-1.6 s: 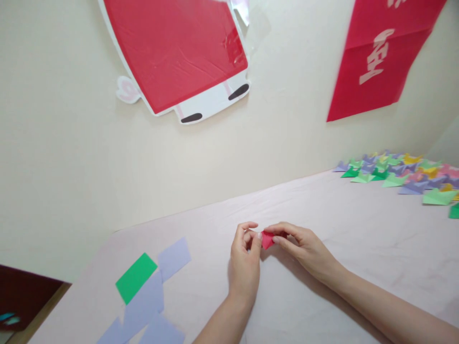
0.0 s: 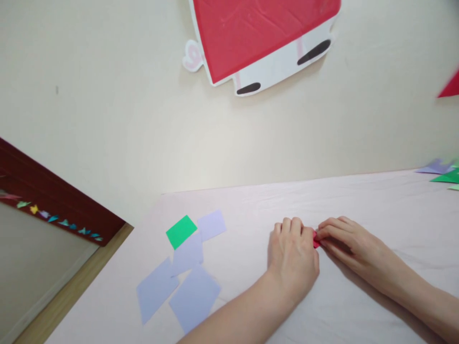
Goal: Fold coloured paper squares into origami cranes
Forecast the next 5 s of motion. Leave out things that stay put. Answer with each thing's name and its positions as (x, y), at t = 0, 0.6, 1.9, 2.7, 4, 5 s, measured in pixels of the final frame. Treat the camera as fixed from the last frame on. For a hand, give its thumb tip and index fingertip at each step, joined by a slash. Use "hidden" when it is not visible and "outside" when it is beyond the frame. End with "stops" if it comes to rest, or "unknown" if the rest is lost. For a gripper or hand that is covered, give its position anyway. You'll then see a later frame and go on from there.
red origami paper: (316, 240) (316, 239) (318, 239) (314, 238) (313, 239) (318, 227)
left hand: (311, 244)/(314, 241) (313, 238)/(315, 241) (312, 235)/(315, 240) (312, 230)/(314, 239) (311, 229)/(313, 234) (327, 237)/(331, 229)
right hand: (320, 240)/(317, 246) (324, 235)/(321, 241) (328, 231)/(323, 236) (319, 236)/(320, 237) (314, 230)/(318, 236) (322, 226)/(317, 230)

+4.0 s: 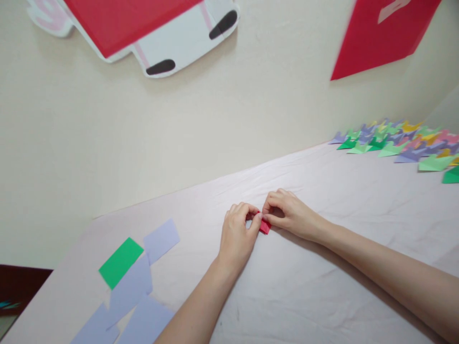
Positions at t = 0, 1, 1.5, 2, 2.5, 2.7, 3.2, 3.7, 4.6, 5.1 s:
red origami paper: (263, 225) (263, 212) (266, 214) (265, 215) (265, 217) (266, 217) (265, 214) (265, 219) (266, 217) (265, 224)
left hand: (259, 215)/(261, 220) (271, 220)/(273, 211) (271, 217)/(272, 212) (266, 209)/(268, 211) (266, 209)/(265, 214) (265, 209)/(266, 216) (264, 236)/(268, 216) (266, 242)/(266, 229) (256, 221)/(260, 223) (257, 225)/(264, 214)
right hand: (263, 215)/(267, 219) (266, 211)/(262, 215) (266, 209)/(263, 215) (267, 203)/(269, 208) (264, 202)/(271, 210) (264, 203)/(272, 212) (267, 206)/(269, 210) (273, 204)/(260, 196) (278, 212)/(264, 216) (267, 207)/(263, 212)

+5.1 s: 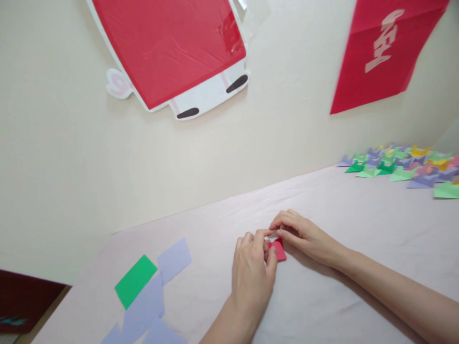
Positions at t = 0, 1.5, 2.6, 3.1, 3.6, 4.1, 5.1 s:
red origami paper: (277, 248) (279, 254) (276, 253) (276, 250) (276, 251) (276, 253) (275, 235)
left hand: (268, 249)/(275, 239) (276, 254)/(281, 254) (274, 241)/(276, 250) (272, 241)/(275, 250) (274, 244)/(276, 247) (272, 241)/(274, 246) (281, 242)/(288, 242)
right hand: (277, 231)/(273, 236) (287, 249)/(285, 253) (279, 248)/(280, 245) (279, 246)/(281, 247) (276, 244)/(280, 246) (276, 244)/(280, 245) (277, 233)/(273, 237)

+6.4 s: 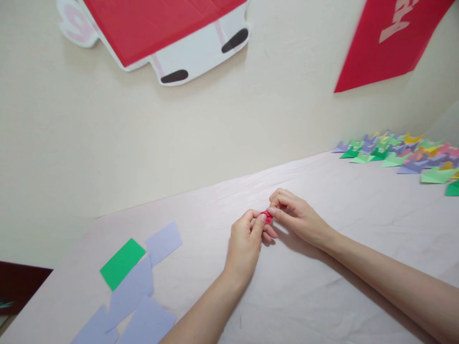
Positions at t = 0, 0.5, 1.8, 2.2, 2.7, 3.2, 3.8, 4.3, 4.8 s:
left hand: (266, 212)/(269, 224) (264, 216)/(265, 230) (275, 244)/(267, 220) (272, 255)/(256, 231) (288, 252)/(268, 222) (301, 263)/(271, 225) (297, 258)/(271, 224) (297, 259)/(270, 223) (269, 243)/(257, 227)
right hand: (269, 207)/(277, 217) (266, 211)/(267, 214) (273, 212)/(267, 218) (275, 213)/(267, 218) (271, 211)/(266, 214) (265, 215)/(263, 202) (275, 203)/(267, 201) (270, 211)/(261, 205) (277, 213)/(263, 215)

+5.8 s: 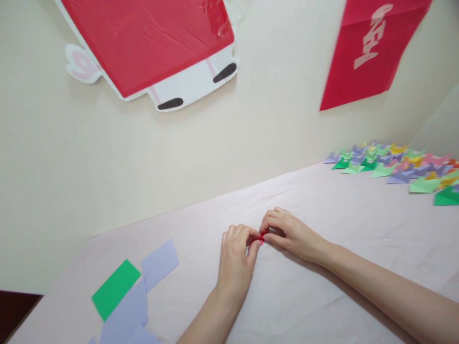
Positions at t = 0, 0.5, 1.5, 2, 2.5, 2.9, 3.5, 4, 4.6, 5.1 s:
red origami paper: (260, 238) (258, 240) (259, 239) (257, 228) (255, 227) (256, 231) (257, 235) (258, 235) (261, 238) (257, 235)
left hand: (256, 240)/(261, 241) (257, 242)/(259, 244) (257, 236)/(258, 243) (249, 229)/(251, 234) (253, 232)/(255, 233) (256, 232)/(257, 234) (259, 233)/(259, 241) (260, 234)/(262, 240) (262, 235)/(262, 245) (258, 233)/(258, 238)
right hand: (264, 234)/(263, 237) (262, 235)/(265, 240) (260, 231)/(263, 237) (255, 232)/(256, 236) (257, 229)/(261, 236) (257, 228)/(262, 232) (258, 228)/(259, 233) (258, 228)/(263, 234) (260, 225)/(264, 236) (259, 230)/(262, 234)

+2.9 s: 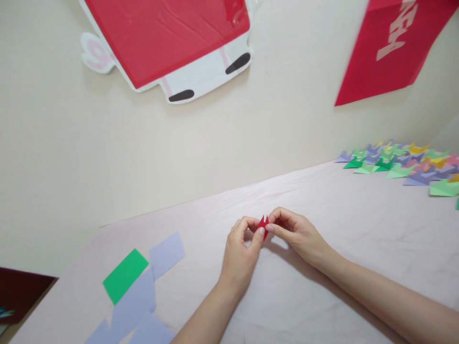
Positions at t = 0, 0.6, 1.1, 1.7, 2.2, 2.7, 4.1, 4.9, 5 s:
left hand: (263, 228)/(264, 230) (266, 229)/(266, 237) (267, 230)/(269, 236) (269, 232)/(269, 241) (265, 229)/(265, 234) (265, 230)/(265, 230) (265, 230)/(264, 234) stops

